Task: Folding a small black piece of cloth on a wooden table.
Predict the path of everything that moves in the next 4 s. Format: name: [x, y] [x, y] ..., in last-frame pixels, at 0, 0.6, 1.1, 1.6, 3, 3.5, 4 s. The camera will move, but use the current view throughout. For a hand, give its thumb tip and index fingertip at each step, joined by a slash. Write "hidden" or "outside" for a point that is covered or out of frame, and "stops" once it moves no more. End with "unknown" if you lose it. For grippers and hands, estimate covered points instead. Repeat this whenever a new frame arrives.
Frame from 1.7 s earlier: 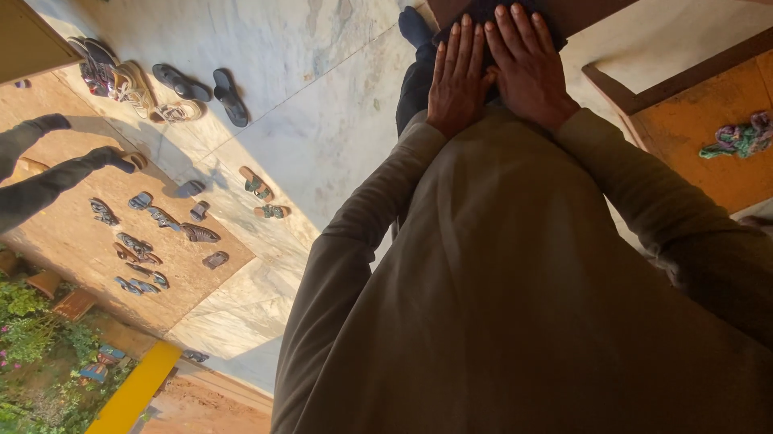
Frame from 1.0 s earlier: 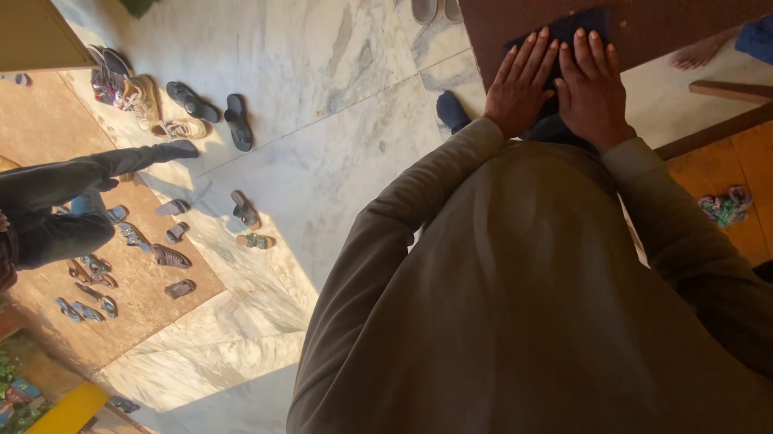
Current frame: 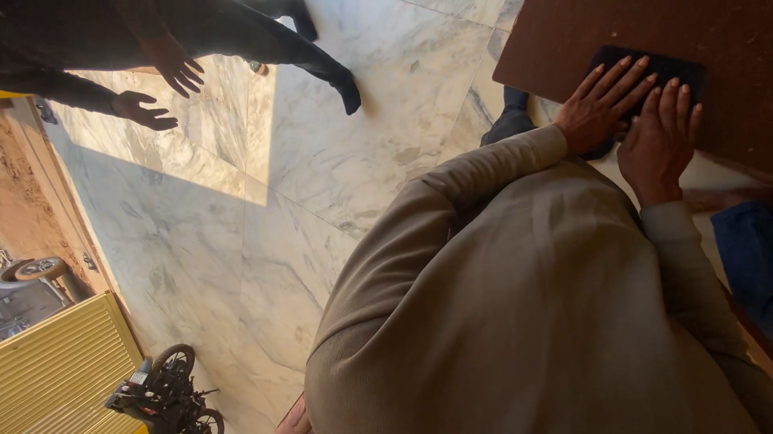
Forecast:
small black cloth: [646, 87] [653, 62] [649, 54] [665, 62] [660, 41] [667, 22] hidden
left hand: [633, 119]/[651, 78] [643, 103]/[680, 56] [623, 97]/[664, 62] [622, 104]/[671, 79] [614, 85]/[658, 79] [621, 91]/[671, 69] [672, 109]/[732, 73]
right hand: [632, 120]/[660, 91] [646, 97]/[677, 67] [623, 95]/[658, 73] [636, 92]/[681, 79] [648, 86]/[682, 80] [631, 85]/[675, 74] [708, 83]/[729, 83]

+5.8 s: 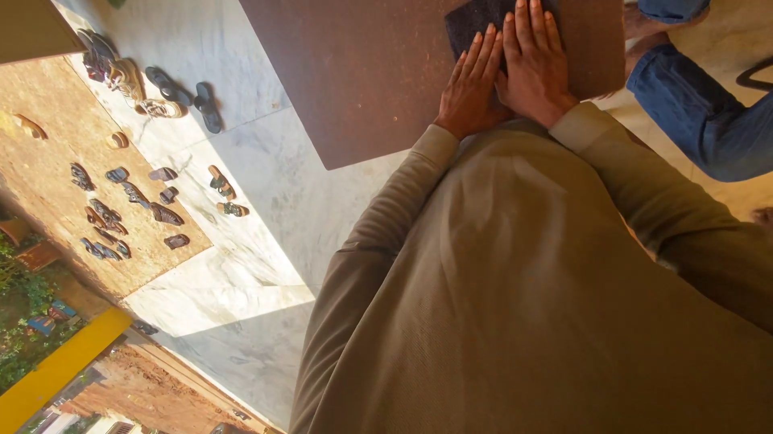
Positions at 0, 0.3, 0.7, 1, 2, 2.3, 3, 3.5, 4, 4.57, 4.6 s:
small black cloth: [493, 29] [487, 23] [481, 16] [475, 10] [461, 24] [449, 23] [451, 43] [422, 28] [438, 7] [408, 6] [413, 7]
right hand: [496, 64]/[510, 21] [501, 35]/[509, 20] [487, 37]/[494, 19] [478, 61]/[479, 1] [471, 90]/[464, 32] [462, 66]/[456, 9] [453, 98]/[446, 36] [429, 88]/[421, 25] [421, 76]/[435, 7] [395, 71]/[403, 10] [393, 68]/[402, 7]

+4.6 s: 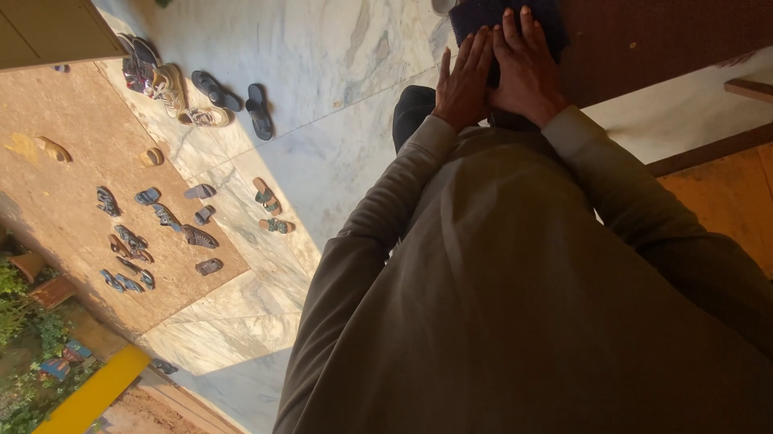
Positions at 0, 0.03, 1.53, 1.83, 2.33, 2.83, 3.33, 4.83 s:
small black cloth: [505, 22] [509, 23] [431, 0] [427, 13] [393, 3] outside outside outside
left hand: [503, 92]/[493, 37] [499, 86]/[491, 31] [423, 43]/outside [409, 47]/outside [358, 32]/outside [360, 13]/outside outside outside

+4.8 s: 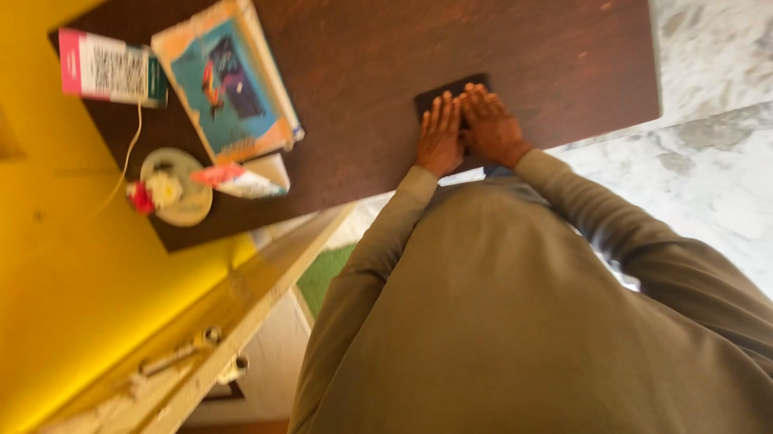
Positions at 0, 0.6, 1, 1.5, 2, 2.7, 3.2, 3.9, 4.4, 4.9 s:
small black cloth: [454, 102] [460, 116] [458, 119] [458, 93] [456, 98] [464, 90] [472, 114] [459, 136] [403, 142] [402, 103]
left hand: [459, 138]/[453, 99] [463, 142]/[461, 106] [466, 141]/[460, 107] [466, 126]/[457, 91] [466, 136]/[455, 96] [470, 123]/[468, 82] [472, 146]/[472, 108] [438, 124]/[431, 110] [387, 178]/[385, 164] [414, 131]/[394, 100]
right hand: [460, 135]/[462, 96] [466, 139]/[468, 104] [464, 137]/[465, 103] [464, 119]/[465, 86] [463, 129]/[460, 91] [467, 115]/[473, 84] [475, 137]/[480, 103] [482, 116]/[488, 102] [434, 168]/[432, 156] [416, 133]/[404, 101]

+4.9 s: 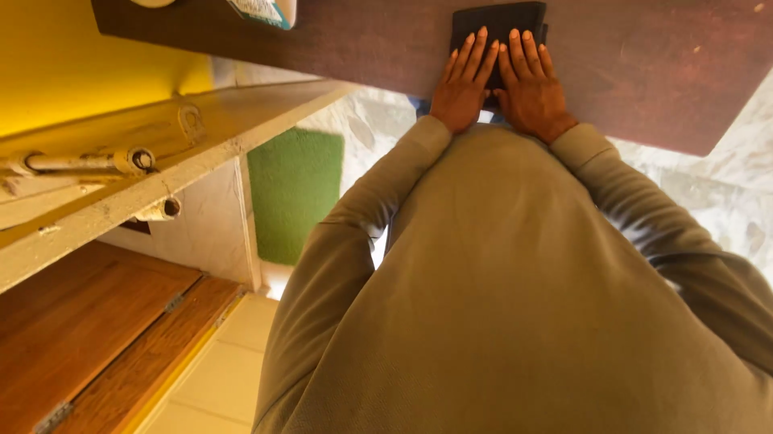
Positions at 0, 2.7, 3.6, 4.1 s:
small black cloth: [499, 39] [401, 58] [397, 178] [332, 201]
left hand: [491, 78]/[494, 30] [419, 63]/[394, 43] [382, 211]/[394, 176] [306, 189]/[319, 169]
right hand: [494, 81]/[504, 37] [420, 68]/[403, 46] [392, 220]/[397, 198] [369, 190]/[377, 188]

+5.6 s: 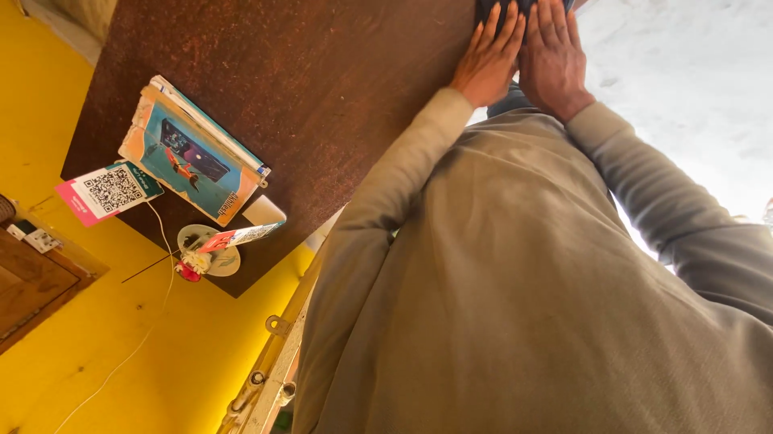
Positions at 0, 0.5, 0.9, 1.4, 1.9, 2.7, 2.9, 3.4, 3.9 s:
small black cloth: [522, 12] [506, 24] [520, 14] [513, 2] outside outside outside outside outside
left hand: [517, 70]/[519, 19] [515, 67]/[522, 19] [527, 85]/[517, 22] [541, 58]/[507, 14] [516, 39]/[470, 6] outside outside outside outside
right hand: [525, 49]/[536, 10] [526, 47]/[531, 7] [526, 45]/[534, 5] [522, 28]/outside [488, 14]/outside outside outside outside outside

